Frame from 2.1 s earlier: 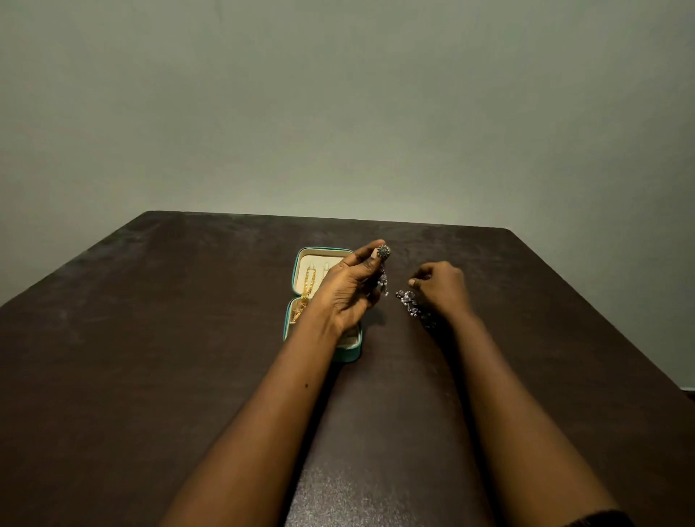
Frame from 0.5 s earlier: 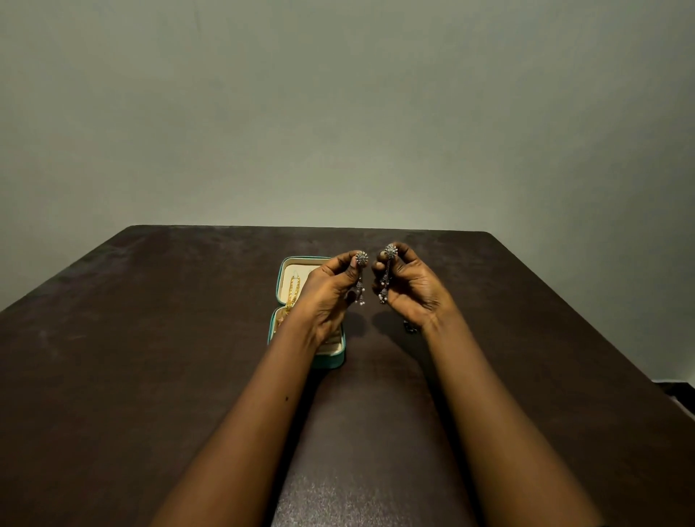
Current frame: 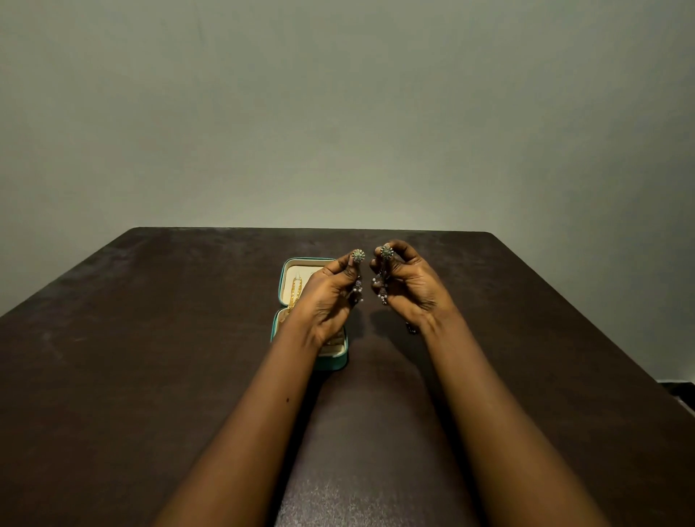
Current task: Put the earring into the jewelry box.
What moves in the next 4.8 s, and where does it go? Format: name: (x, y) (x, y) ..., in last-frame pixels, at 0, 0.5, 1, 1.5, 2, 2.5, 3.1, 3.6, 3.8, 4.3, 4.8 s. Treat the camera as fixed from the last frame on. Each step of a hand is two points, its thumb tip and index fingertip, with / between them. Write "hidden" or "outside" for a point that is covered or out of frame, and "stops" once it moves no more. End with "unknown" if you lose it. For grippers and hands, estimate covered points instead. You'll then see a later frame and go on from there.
silver dangling earring: (357, 275) (362, 276) (331, 279) (296, 324) (303, 328) (302, 338) (305, 346) (303, 347) (304, 348) (304, 347) hidden
silver dangling earring: (383, 274) (379, 275) (349, 286) (300, 326) (305, 331) (306, 339) (310, 345) (308, 346) (309, 347) (309, 347) hidden
left hand: (361, 266)/(364, 255) (365, 267)/(371, 258) (330, 265)/(334, 258) (295, 310)/(300, 298) (295, 317)/(300, 304) (303, 325)/(300, 321) (312, 338)/(301, 336) (311, 331)/(303, 326) (313, 338)/(307, 333) (311, 319)/(306, 317) (359, 302)/(360, 299)
right hand: (376, 261)/(386, 246) (372, 261)/(380, 251) (340, 271)/(347, 263) (302, 308)/(298, 297) (305, 317)/(296, 307) (312, 324)/(307, 313) (321, 331)/(312, 327) (324, 327)/(314, 324) (326, 327)/(315, 324) (341, 314)/(332, 309) (448, 300)/(443, 289)

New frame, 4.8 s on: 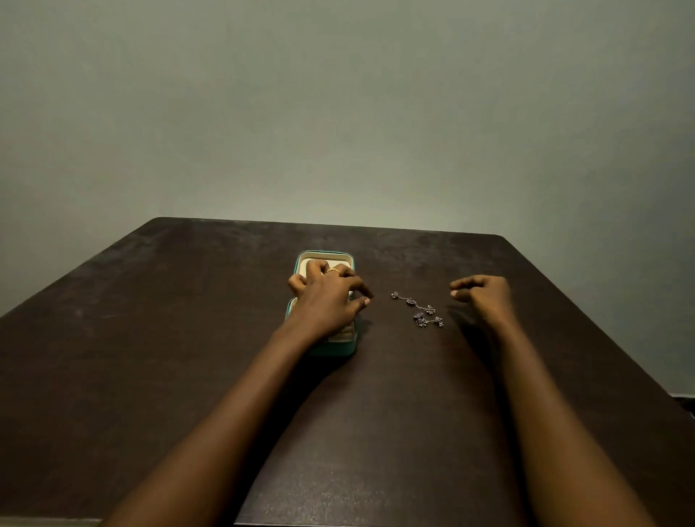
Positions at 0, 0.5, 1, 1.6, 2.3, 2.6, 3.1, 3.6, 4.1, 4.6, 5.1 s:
dark silver bell earring: (412, 302) (416, 299) (423, 300) (426, 293) (405, 280) (411, 280) (389, 270) (358, 268) (361, 269) (363, 269) (321, 288)
dark silver bell earring: (427, 321) (421, 317) (425, 317) (442, 294) (447, 281) (435, 275) (421, 279) (396, 278) (399, 268) (397, 270) (350, 301)
left hand: (370, 293)/(371, 291) (409, 285)/(404, 279) (413, 291)/(413, 286) (408, 269)/(409, 272) (402, 260)/(411, 267) (393, 261)/(401, 263) (382, 252)/(395, 253) (364, 258)/(368, 252) (364, 265)/(374, 259) (362, 265)/(371, 260) (318, 268)/(326, 266)
right hand: (456, 297)/(451, 286) (410, 305)/(416, 304) (422, 302)/(420, 307) (443, 274)/(439, 276) (444, 260)/(447, 257) (437, 263)/(438, 257) (416, 266)/(418, 253) (393, 264)/(393, 255) (395, 256)/(395, 250) (393, 260)/(394, 248) (354, 286)/(352, 280)

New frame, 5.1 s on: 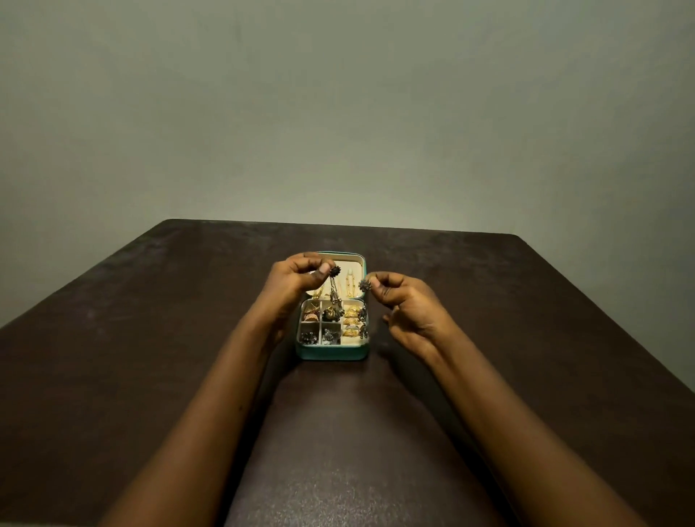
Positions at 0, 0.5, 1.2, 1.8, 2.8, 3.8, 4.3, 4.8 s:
dark silver bell earring: (335, 291) (319, 311) (319, 321) (320, 332) (319, 336) stops
dark silver bell earring: (364, 304) (323, 316) (321, 324) (326, 334) (325, 336) stops
left hand: (329, 270)/(337, 267) (328, 291)/(333, 279) (322, 304)/(329, 300) (327, 323)/(325, 322) (325, 315)/(330, 301) (322, 329)/(319, 308) (300, 303)/(295, 286) (301, 297)/(303, 291)
right hand: (366, 288)/(364, 282) (320, 296)/(322, 286) (321, 303)/(328, 297) (326, 317)/(330, 313) (324, 324)/(329, 320) (325, 332)/(326, 329) (349, 317)/(337, 309) (367, 312)/(353, 300)

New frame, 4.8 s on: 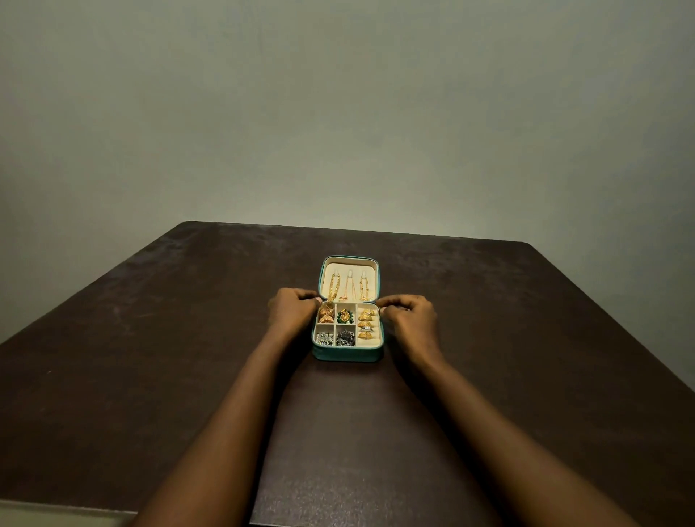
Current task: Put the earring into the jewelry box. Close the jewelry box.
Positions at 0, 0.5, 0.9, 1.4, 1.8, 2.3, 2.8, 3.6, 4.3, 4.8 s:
teal jewelry box: (349, 309) (349, 309) (349, 309) (350, 309) (350, 308) (350, 308) (350, 310) (350, 328) stops
left hand: (318, 300)/(318, 294) (320, 301)/(324, 296) (325, 306)/(328, 296) (324, 283)/(328, 282) (320, 279)/(338, 282) (317, 282)/(326, 275) (314, 278)/(328, 274) (320, 292)/(328, 279) (320, 308)/(347, 299) (320, 307)/(338, 288)
right hand: (382, 315)/(369, 304) (383, 313)/(373, 303) (381, 312)/(375, 302) (368, 285)/(369, 288) (375, 290)/(375, 288) (374, 294)/(378, 280) (379, 299)/(379, 270) (381, 315)/(377, 295) (393, 323)/(378, 313) (363, 339)/(355, 301)

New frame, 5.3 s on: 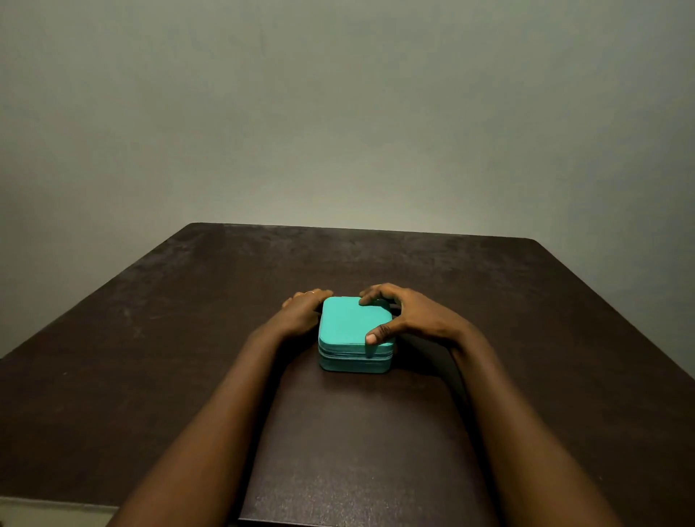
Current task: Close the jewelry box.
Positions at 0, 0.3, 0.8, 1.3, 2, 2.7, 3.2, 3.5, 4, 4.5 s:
left hand: (329, 311)/(336, 317) (319, 306)/(329, 305) (315, 307)/(315, 309) (303, 332)/(305, 333) (362, 373)/(365, 370) (339, 316)/(350, 304) (339, 316)/(349, 302) (339, 316)/(349, 303) (335, 320)/(347, 303) (335, 315)/(328, 297)
right hand: (363, 339)/(356, 303) (365, 339)/(356, 303) (364, 337)/(358, 302) (360, 335)/(358, 302) (360, 335)/(357, 301) (355, 364)/(398, 342) (362, 366)/(375, 362) (368, 362)/(386, 354) (411, 339)/(417, 347) (397, 302)/(404, 305)

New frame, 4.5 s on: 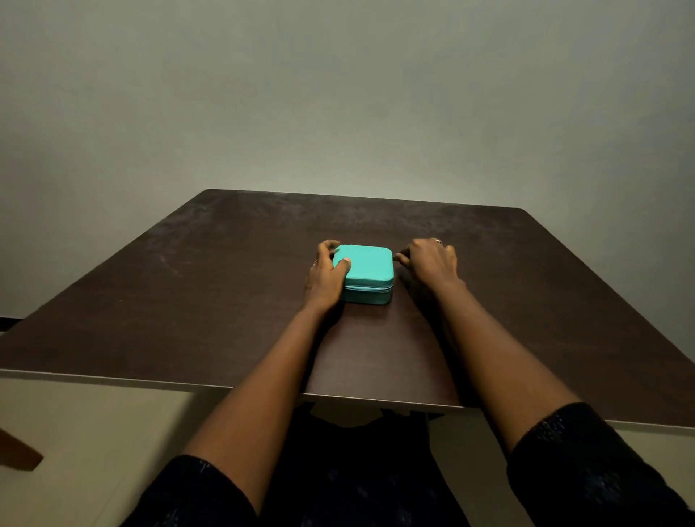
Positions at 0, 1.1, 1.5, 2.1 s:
teal jewelry box: (364, 273) (362, 273) (362, 253) (362, 228)
left hand: (346, 259)/(339, 246) (332, 261)/(341, 266) (339, 249)/(340, 250) (343, 224)/(346, 223)
right hand: (397, 252)/(403, 256) (392, 256)/(395, 270) (383, 238)/(387, 248) (377, 220)/(376, 228)

